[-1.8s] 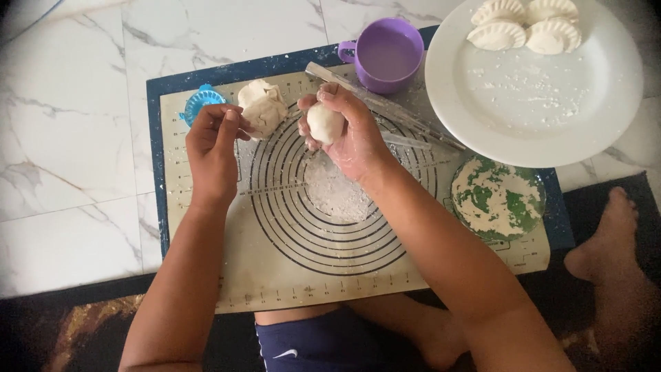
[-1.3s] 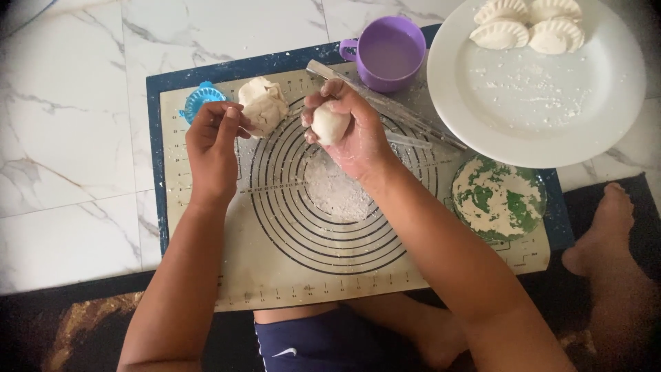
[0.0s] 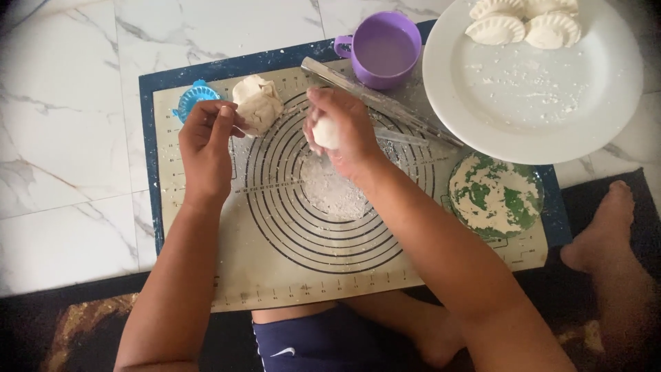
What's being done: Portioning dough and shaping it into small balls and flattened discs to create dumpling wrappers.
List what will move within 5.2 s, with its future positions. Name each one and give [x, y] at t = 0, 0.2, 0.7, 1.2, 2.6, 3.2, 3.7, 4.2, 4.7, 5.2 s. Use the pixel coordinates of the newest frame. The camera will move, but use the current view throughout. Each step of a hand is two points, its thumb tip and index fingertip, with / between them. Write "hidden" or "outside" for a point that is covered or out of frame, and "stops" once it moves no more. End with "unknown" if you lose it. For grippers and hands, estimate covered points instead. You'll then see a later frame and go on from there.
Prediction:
smooth white dough ball: [325, 132] [326, 142] [331, 114] [313, 109] [333, 134] [338, 134] [310, 133] [328, 126] [329, 140] [309, 133]
right hand: [314, 93]/[315, 112] [308, 106]/[320, 128] [323, 79]/[321, 85] [322, 80]/[304, 77] [315, 99]/[322, 119] [329, 86]/[333, 118] [300, 104]/[294, 113] [334, 76]/[319, 108] [324, 86]/[320, 125] [300, 102]/[297, 106]

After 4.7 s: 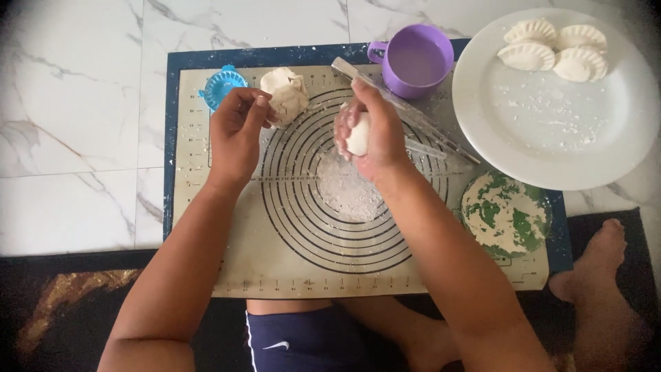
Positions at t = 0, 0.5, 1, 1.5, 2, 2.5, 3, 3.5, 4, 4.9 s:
smooth white dough ball: [358, 135] [339, 126] [363, 129] [366, 131] [327, 106] [315, 115] [316, 119] [320, 126] stops
left hand: [261, 100]/[268, 100] [261, 100]/[266, 97] [263, 101]/[267, 97] [262, 101]/[266, 98] [289, 130]/[285, 96] [308, 125]/[299, 98] [307, 130]/[304, 105] [304, 133]/[306, 116] [301, 131]/[304, 117] [302, 128]/[303, 117]
right hand: [361, 81]/[351, 120] [337, 94]/[330, 98] [378, 77]/[367, 111] [377, 74]/[371, 116] [335, 105]/[338, 81] [308, 127]/[315, 95] [307, 136]/[311, 100] [308, 140]/[314, 109] [311, 141]/[315, 112] [308, 136]/[311, 111]

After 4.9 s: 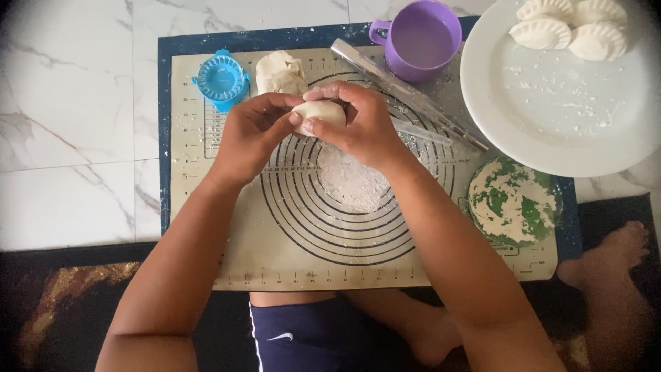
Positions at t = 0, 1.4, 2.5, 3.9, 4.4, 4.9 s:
smooth white dough ball: [318, 117] [317, 119] [355, 92] [371, 112] [372, 111] [325, 105]
left hand: [300, 118]/[301, 106] [298, 118]/[298, 108] [299, 132]/[312, 111] [306, 129]/[309, 111] [306, 129]/[309, 113] [316, 132]/[293, 72]
right hand: [306, 126]/[309, 99] [311, 127]/[311, 106] [356, 85]/[342, 60] [388, 53]/[371, 100] [390, 59]/[366, 102] [370, 61]/[317, 67]

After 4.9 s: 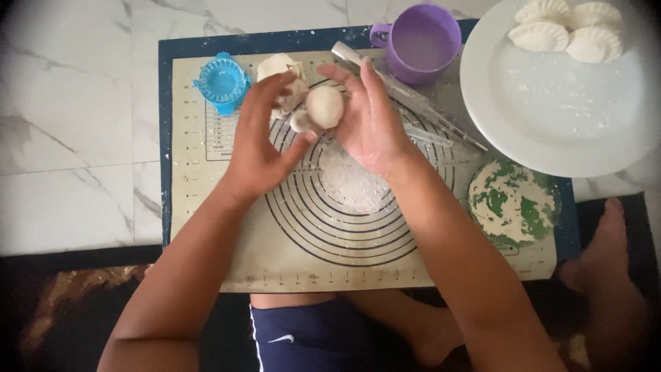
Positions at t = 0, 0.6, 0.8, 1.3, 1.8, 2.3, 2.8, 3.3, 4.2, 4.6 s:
smooth white dough ball: [324, 106] [284, 106] [274, 110] [259, 114] [259, 116] [261, 109] [258, 112] [274, 110] [269, 108] [244, 135]
left hand: [315, 133]/[292, 73] [289, 119]/[287, 81] [256, 96]/[280, 83] [288, 124]/[261, 84] [276, 112]/[268, 85] [253, 93]/[267, 68] [275, 111]/[263, 79] [254, 93]/[269, 74] [247, 89]/[273, 78] [220, 84]/[244, 123]
right hand: [369, 63]/[316, 69] [375, 64]/[342, 71] [369, 67]/[337, 75] [371, 67]/[337, 83] [373, 66]/[338, 83] [387, 59]/[339, 83] [399, 58]/[343, 88] [395, 59]/[342, 87] [356, 74]/[337, 89] [347, 79]/[332, 92]

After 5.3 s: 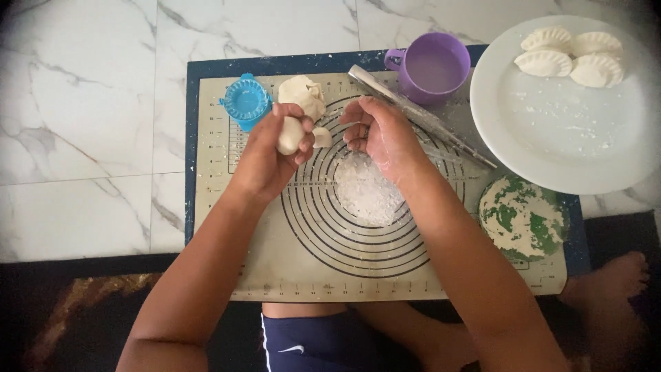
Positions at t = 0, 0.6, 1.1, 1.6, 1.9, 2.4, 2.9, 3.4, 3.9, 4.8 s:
smooth white dough ball: [289, 135] [320, 133] [331, 126] [334, 127] [334, 126] [326, 121] [328, 122] [324, 124] [329, 123] [331, 127]
left hand: [272, 101]/[298, 109] [332, 146]/[324, 104] [335, 145]/[314, 101] [334, 146]/[319, 109] [336, 146]/[315, 105] [319, 131]/[300, 95] [330, 140]/[306, 100] [325, 136]/[312, 109] [330, 139]/[320, 115] [329, 141]/[316, 107]
right hand: [366, 97]/[351, 108] [337, 122]/[324, 134] [329, 132]/[327, 121] [327, 133]/[329, 122] [327, 131]/[331, 121] [325, 134]/[326, 110] [329, 130]/[330, 121] [324, 133]/[325, 122] [323, 135]/[328, 122] [327, 129]/[331, 118]

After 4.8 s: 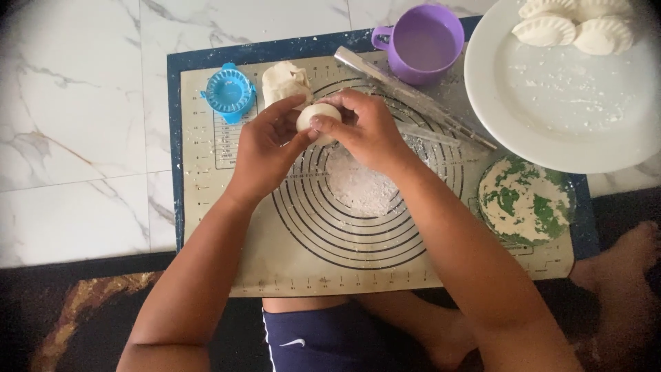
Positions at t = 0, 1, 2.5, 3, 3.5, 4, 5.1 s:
smooth white dough ball: [318, 121] [318, 124] [350, 111] [378, 114] [376, 121] [367, 95] [370, 98]
left hand: [317, 135]/[303, 100] [317, 134]/[304, 105] [288, 109]/[277, 83] [289, 111]/[285, 91] [287, 110]/[288, 92] [289, 110]/[290, 93] [296, 114]/[296, 96]
right hand: [313, 123]/[319, 110] [309, 122]/[319, 117] [342, 88]/[343, 92] [398, 53]/[383, 96] [385, 58]/[381, 107] [384, 49]/[366, 53] [368, 58]/[356, 66]

